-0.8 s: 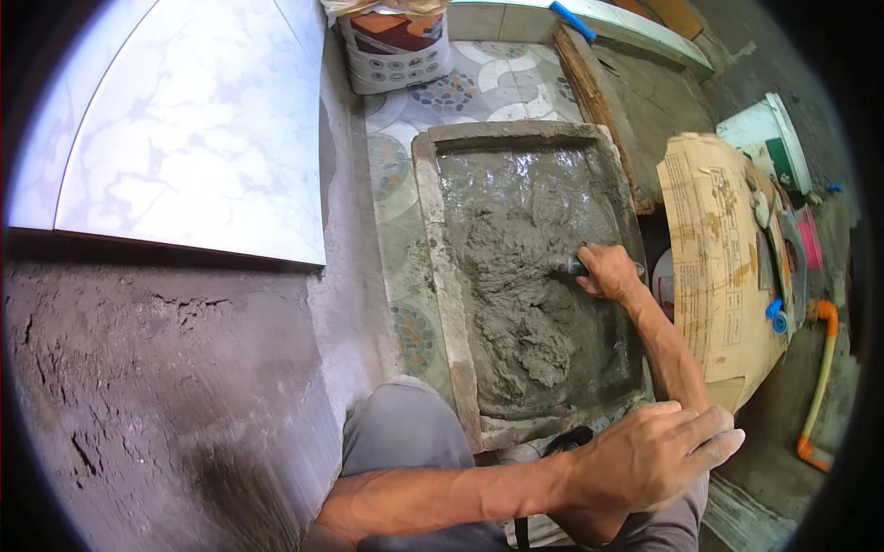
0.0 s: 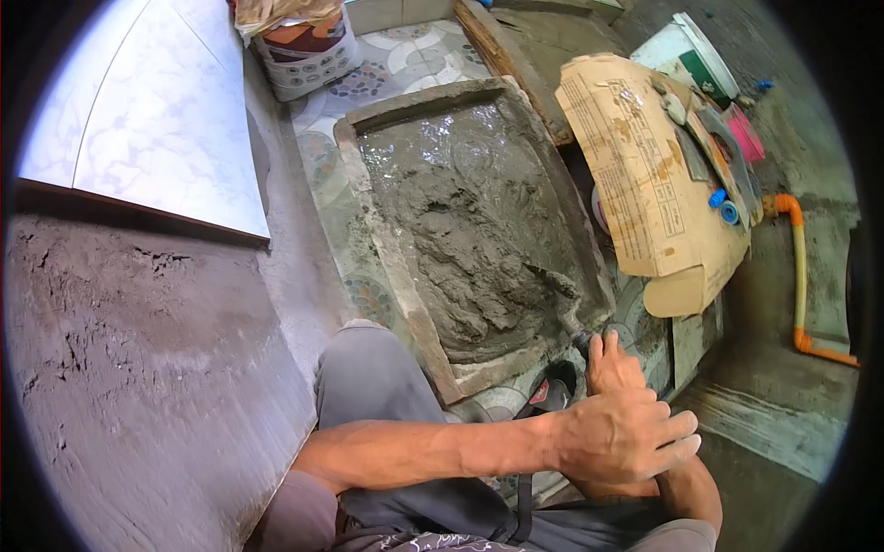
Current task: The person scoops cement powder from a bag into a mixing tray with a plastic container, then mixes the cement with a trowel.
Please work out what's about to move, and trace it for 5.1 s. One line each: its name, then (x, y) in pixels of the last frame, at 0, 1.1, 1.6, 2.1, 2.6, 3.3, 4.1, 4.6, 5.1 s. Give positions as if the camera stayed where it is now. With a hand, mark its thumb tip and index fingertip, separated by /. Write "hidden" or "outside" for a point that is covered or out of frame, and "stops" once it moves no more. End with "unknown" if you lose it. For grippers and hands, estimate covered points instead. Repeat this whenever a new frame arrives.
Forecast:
cement-covered trowel: (564, 297) (534, 292) (526, 260) (494, 202) (500, 220) (558, 200) (521, 255) (575, 252) (531, 318)
left hand: (657, 460)/(691, 432) (625, 483)/(632, 471) (647, 481)/(651, 469) (609, 497)/(603, 478) (602, 495)/(592, 471) (662, 469)/(667, 425) (618, 461)/(643, 423) (636, 477)/(661, 445) (633, 476)/(662, 435)
right hand: (598, 359)/(599, 342) (533, 309)/(535, 319) (516, 283)/(518, 301) (484, 201)/(488, 217) (517, 244)/(526, 229) (573, 237)/(581, 229) (537, 308)/(552, 286) (592, 291)/(598, 274) (525, 353)/(534, 350)

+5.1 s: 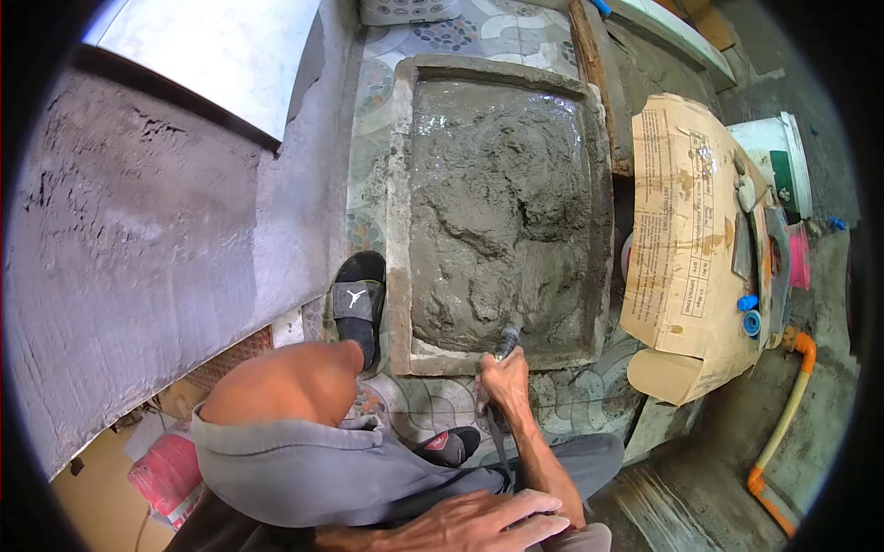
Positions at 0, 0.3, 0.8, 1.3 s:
cement-covered trowel: (512, 328) (507, 313) (493, 214) (530, 182)
left hand: (521, 545)/(571, 523) (525, 544)/(574, 526) (500, 535)/(552, 516) (486, 515)/(537, 489)
right hand: (490, 359)/(501, 361) (489, 337)/(496, 340) (475, 226)/(478, 230) (525, 230)/(547, 223)

